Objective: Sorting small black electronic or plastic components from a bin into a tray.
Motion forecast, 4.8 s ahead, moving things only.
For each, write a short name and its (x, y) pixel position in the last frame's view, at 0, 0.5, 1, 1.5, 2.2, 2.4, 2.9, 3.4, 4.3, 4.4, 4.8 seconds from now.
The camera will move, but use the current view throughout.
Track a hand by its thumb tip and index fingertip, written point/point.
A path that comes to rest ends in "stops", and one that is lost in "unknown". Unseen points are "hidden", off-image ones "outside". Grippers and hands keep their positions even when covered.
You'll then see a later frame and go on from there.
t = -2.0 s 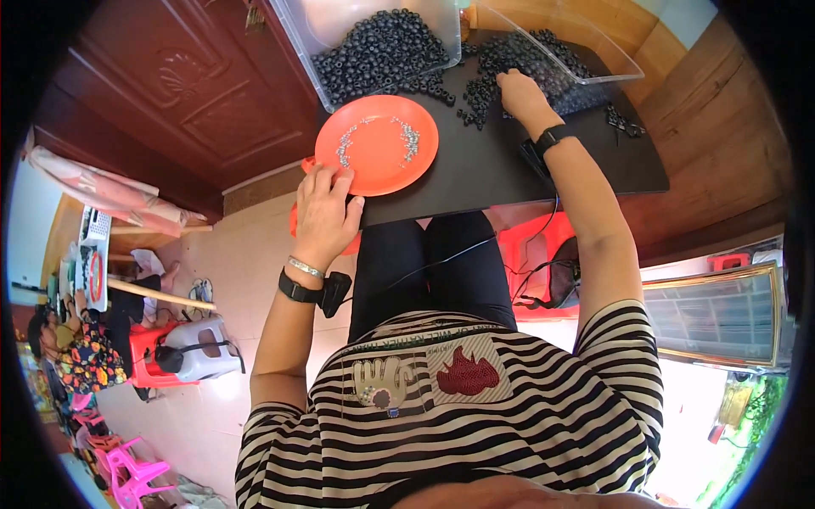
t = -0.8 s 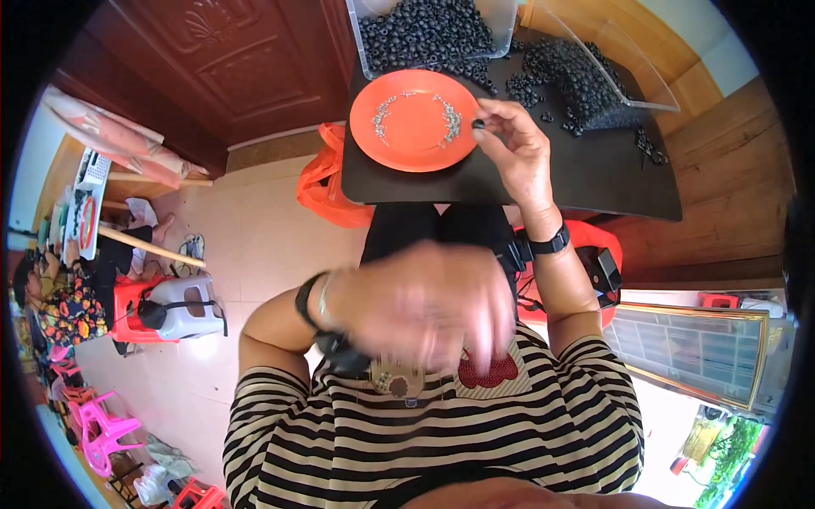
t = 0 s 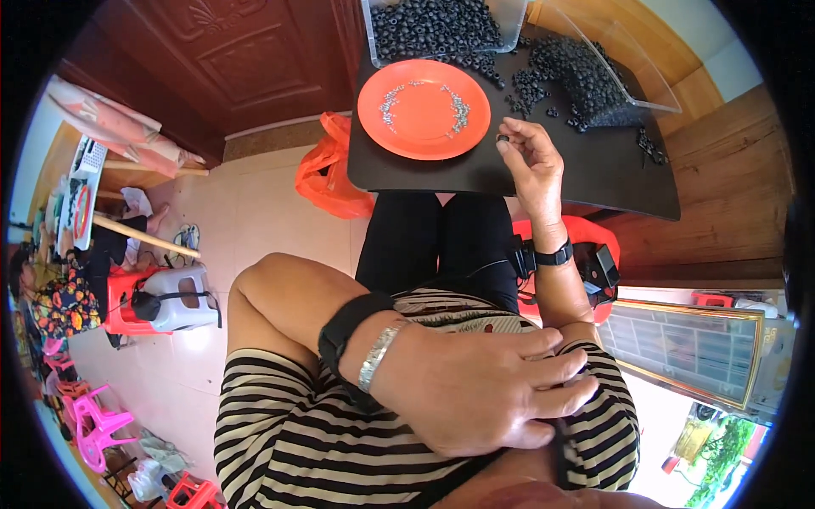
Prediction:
small black plastic housing: (503, 137) (513, 147) (509, 149) (503, 137) (446, 139) (436, 140) (436, 149) (412, 141) (384, 147) (400, 147) (433, 150)
tiny metal spring: hidden hidden hidden hidden hidden hidden hidden hidden hidden (436, 106) (434, 139)
left hand: (517, 445)/(524, 418) (491, 452)/(525, 438) (455, 438)/(489, 421) (405, 203)/(451, 223) (431, 133)/(451, 135) (418, 135)/(441, 135) (421, 146)/(445, 144) (399, 138)/(417, 141) (372, 147)/(391, 148) (384, 147)/(403, 148) (416, 146)/(440, 151)
right hand: (503, 146)/(505, 123) (514, 153)/(517, 132) (511, 155)/(512, 134) (502, 150)/(510, 116) (448, 150)/(441, 116) (447, 151)/(446, 116) (443, 160)/(438, 140) (430, 144)/(421, 129) (446, 123)/(444, 123) (442, 117)/(440, 110) (443, 145)/(436, 135)

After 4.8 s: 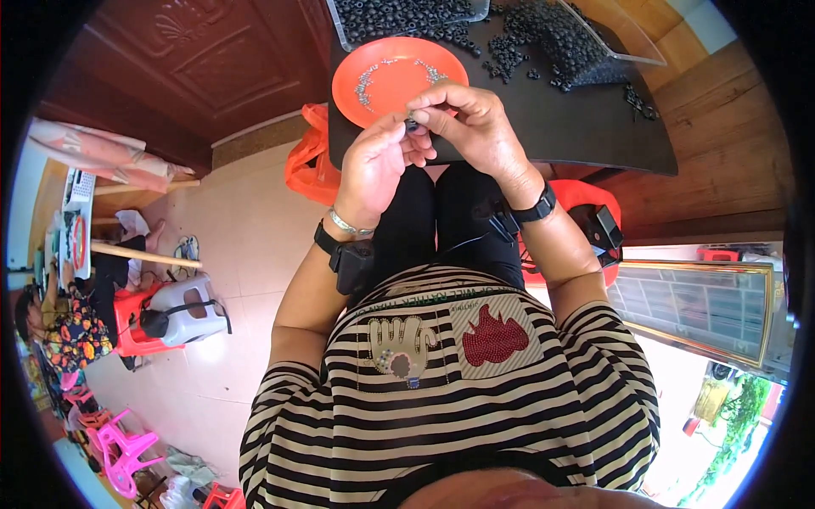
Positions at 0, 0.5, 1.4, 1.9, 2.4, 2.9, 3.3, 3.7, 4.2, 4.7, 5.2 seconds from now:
small black plastic housing: (411, 125) (392, 127) (408, 109) (445, 26) (443, 27) (441, 31) (449, 32) (440, 29) (443, 33) (435, 36) hidden
small black plastic insert: hidden hidden hidden (479, 50) (456, 20) (447, 26) (451, 28) (441, 28) (444, 32) (437, 35) hidden
left hand: (393, 123)/(419, 125) (382, 122)/(411, 113) (395, 107)/(412, 114) (430, 24)/(451, 33) (431, 25)/(449, 33) (429, 27)/(446, 34) (437, 30)/(452, 38) (426, 26)/(442, 30) (430, 28)/(445, 30) (420, 29)/(441, 30) (415, 23)/(441, 30)
right hand: (420, 118)/(412, 109) (413, 133)/(413, 122) (502, 66)/(499, 56) (487, 53)/(480, 47) (465, 18)/(459, 9) (454, 25)/(447, 21) (460, 21)/(457, 18) (440, 44)/(441, 20) (444, 41)/(447, 23) (435, 43)/(441, 30) outside

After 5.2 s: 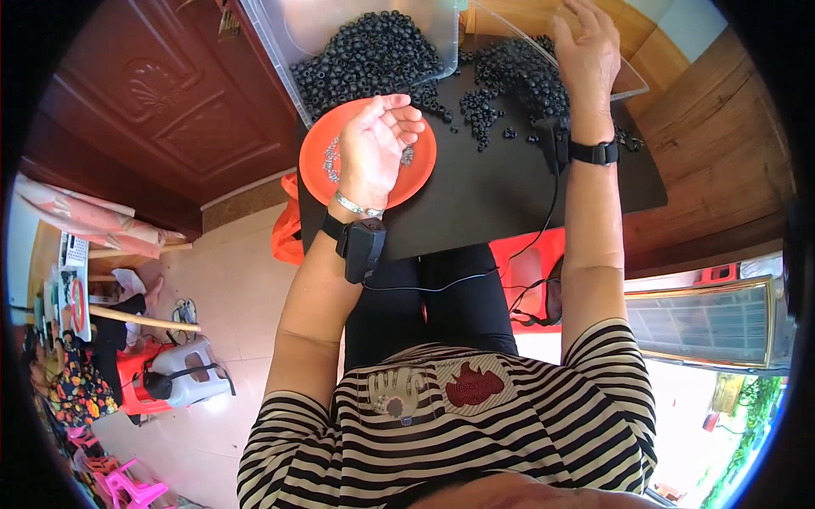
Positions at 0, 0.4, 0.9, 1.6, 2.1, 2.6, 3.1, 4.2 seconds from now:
orange plastic plate: (367, 154) (367, 154) (367, 154) (367, 154) (367, 154) (367, 154) (384, 153) (411, 140)
small black plastic housing: hidden hidden (444, 105) (412, 106) (410, 109) (418, 109) (346, 95) (373, 99)
left hand: (375, 98)/(404, 101) (369, 100)/(396, 105) (373, 101)/(396, 108) (396, 108)/(414, 116) (397, 110)/(409, 113) (406, 108)/(417, 113) (335, 98)/(351, 99) (361, 101)/(374, 103)
right hand: (561, 22)/(566, 0) (451, 118)/(461, 107) (450, 111)/(452, 105) (424, 111)/(422, 99) (415, 121)/(416, 103) (423, 118)/(421, 100) (427, 140)/(421, 132) (435, 137)/(438, 131)

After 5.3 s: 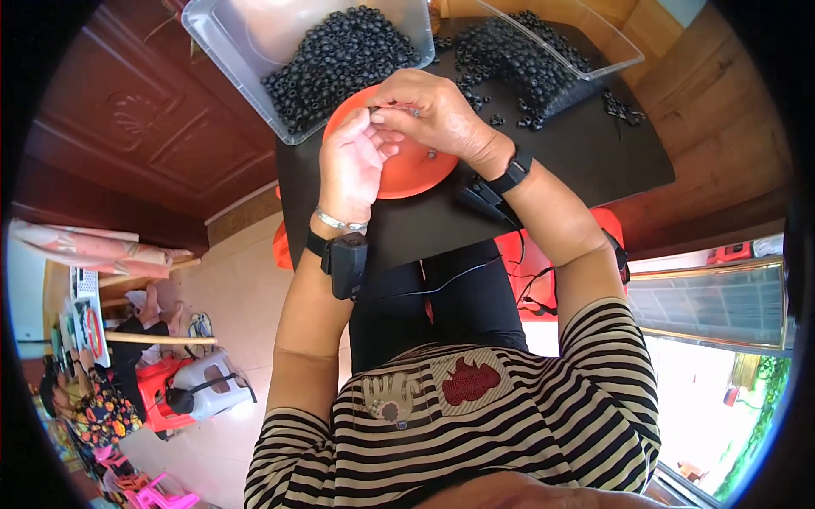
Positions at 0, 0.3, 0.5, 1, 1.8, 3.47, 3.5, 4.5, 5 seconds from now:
small black plastic housing: (373, 111) (371, 112) (367, 111) (372, 111) (390, 114) (383, 116) (382, 116) hidden hidden
left hand: (361, 111)/(380, 109) (357, 110)/(376, 111) (355, 110)/(374, 113) (358, 109)/(378, 114) (377, 115)/(395, 119) (367, 111)/(393, 114) (366, 112)/(392, 115) (350, 117)/(364, 121) (338, 117)/(354, 115)
right hand: (382, 118)/(377, 103) (394, 110)/(391, 98) (485, 74)/(484, 74) (487, 87)/(483, 83) (396, 109)/(393, 101) (386, 121)/(386, 107) (386, 121)/(385, 107) (465, 66)/(466, 56) (463, 93)/(472, 87)

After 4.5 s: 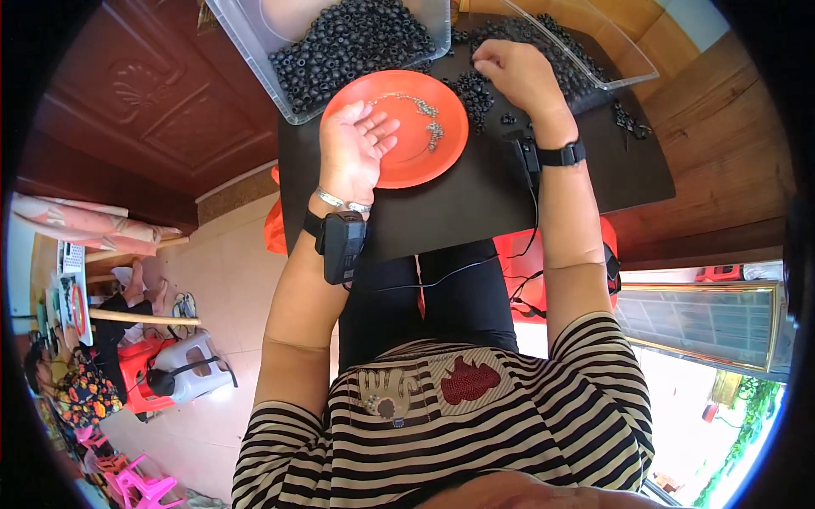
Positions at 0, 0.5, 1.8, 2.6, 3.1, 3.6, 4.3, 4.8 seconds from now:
small black plastic housing: hidden hidden (404, 97) (404, 101) (405, 100) (372, 94) (374, 95) (392, 96)
left hand: (359, 101)/(373, 106) (348, 99)/(364, 99) (390, 98)/(402, 101) (388, 100)/(409, 98) (391, 100)/(406, 101) (363, 96)/(382, 95) (361, 97)/(379, 95) (376, 98)/(398, 100)
right hand: (482, 61)/(483, 51) (475, 88)/(484, 83) (412, 109)/(405, 89) (409, 110)/(400, 89) (413, 107)/(405, 89) (429, 97)/(427, 90) (412, 98)/(409, 96) (403, 89)/(397, 92)

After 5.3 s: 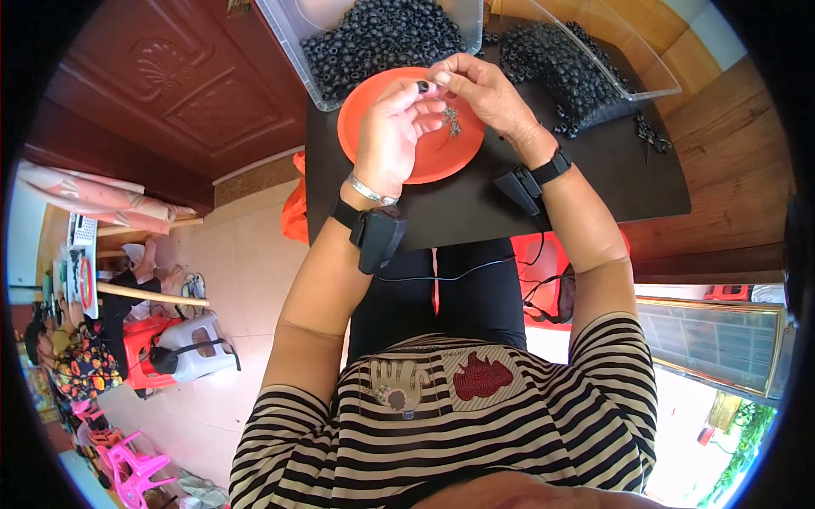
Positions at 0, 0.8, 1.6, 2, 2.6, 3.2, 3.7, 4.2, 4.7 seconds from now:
right hand: (440, 76)/(435, 78) (433, 77)/(429, 103) (440, 93)/(446, 99) (445, 89)/(446, 85) (440, 92)/(434, 91) (449, 77)/(449, 74) (434, 100)/(433, 89) (477, 61)/(476, 48) (499, 92)/(495, 84)

